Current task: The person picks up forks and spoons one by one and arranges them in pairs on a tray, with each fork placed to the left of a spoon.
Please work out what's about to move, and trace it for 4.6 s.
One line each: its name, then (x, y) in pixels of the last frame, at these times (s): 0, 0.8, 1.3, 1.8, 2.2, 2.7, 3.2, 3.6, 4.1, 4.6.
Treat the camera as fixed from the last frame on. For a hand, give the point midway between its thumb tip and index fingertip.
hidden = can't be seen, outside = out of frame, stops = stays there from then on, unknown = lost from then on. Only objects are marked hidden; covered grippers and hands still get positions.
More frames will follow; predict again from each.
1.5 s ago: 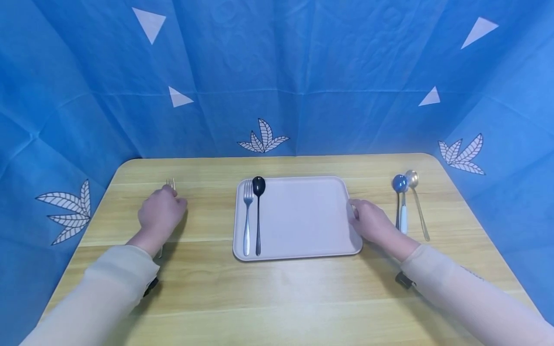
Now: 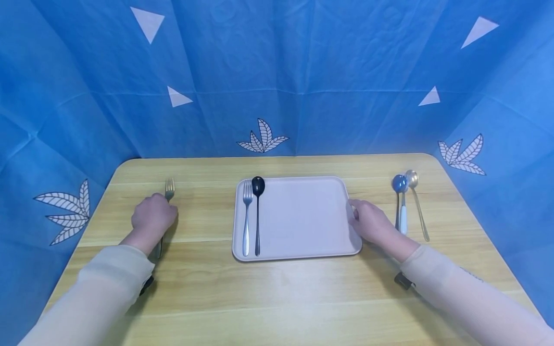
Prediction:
gold fork: (164, 216) (168, 218) (175, 220) (183, 221) (190, 223) (199, 223) (211, 221) (220, 220) (230, 221) (241, 221)
left hand: (161, 211) (163, 214) (170, 215) (177, 216) (184, 215) (193, 215) (204, 214) (213, 214) (226, 214) (237, 214)

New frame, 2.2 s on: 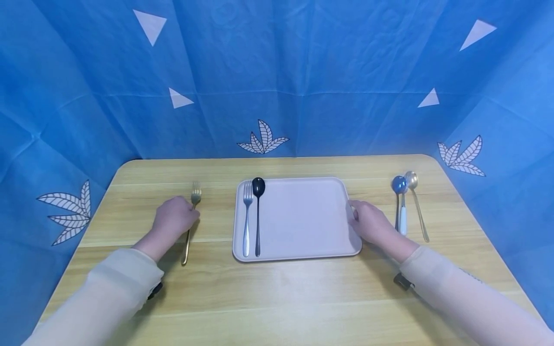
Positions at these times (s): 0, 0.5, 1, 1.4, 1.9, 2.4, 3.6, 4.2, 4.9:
gold fork: (190, 223) (200, 223) (211, 222) (220, 220) (231, 221) (241, 221) (264, 219) (271, 218) (278, 218)
left hand: (185, 216) (193, 216) (204, 214) (214, 214) (227, 214) (237, 215) (258, 215) (267, 215) (274, 214)

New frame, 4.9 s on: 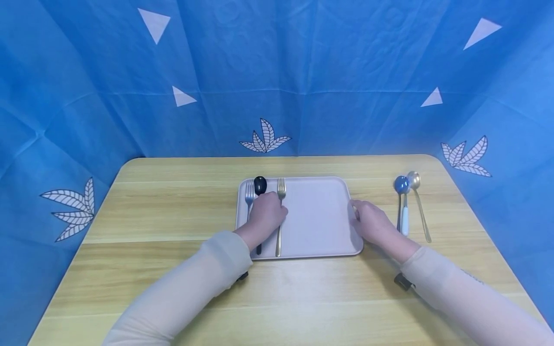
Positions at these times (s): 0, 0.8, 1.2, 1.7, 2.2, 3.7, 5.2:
left hand: (276, 212) (279, 212) (280, 211) (281, 211) (282, 211) (249, 207) (233, 224)

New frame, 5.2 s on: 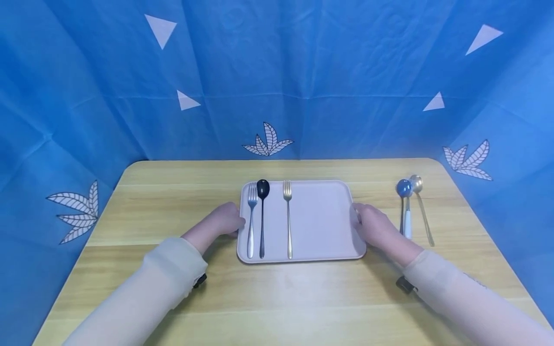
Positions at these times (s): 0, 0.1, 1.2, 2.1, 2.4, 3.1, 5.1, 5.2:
right hand: (352, 213) (353, 213) (363, 207) (388, 198) (392, 198) (398, 201) (391, 210) (390, 209)

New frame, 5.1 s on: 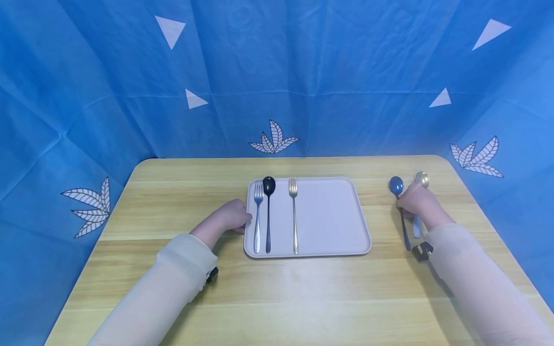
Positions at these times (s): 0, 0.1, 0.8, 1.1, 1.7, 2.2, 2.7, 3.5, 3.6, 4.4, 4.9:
blue spoon: (401, 212) (401, 213) (398, 214) (396, 212) (391, 212) (385, 210) (377, 210) (363, 213) (362, 213) (346, 214) (337, 215)
right hand: (397, 207) (396, 207) (392, 208) (390, 207) (387, 205) (377, 205) (369, 204) (354, 206) (353, 206) (338, 207) (329, 208)

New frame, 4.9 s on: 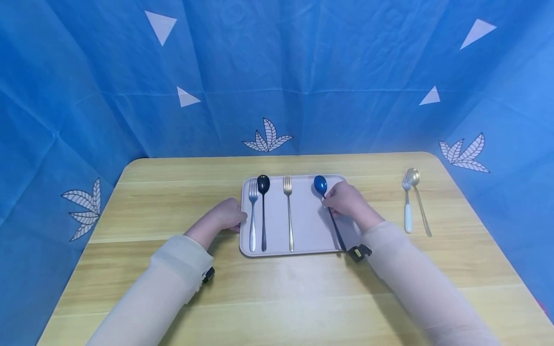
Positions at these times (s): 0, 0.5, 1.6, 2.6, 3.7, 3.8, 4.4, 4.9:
blue spoon: (331, 212) (323, 211) (310, 210) (307, 210) (303, 211) stops
right hand: (323, 205) (316, 205) (305, 203) (301, 201) stops

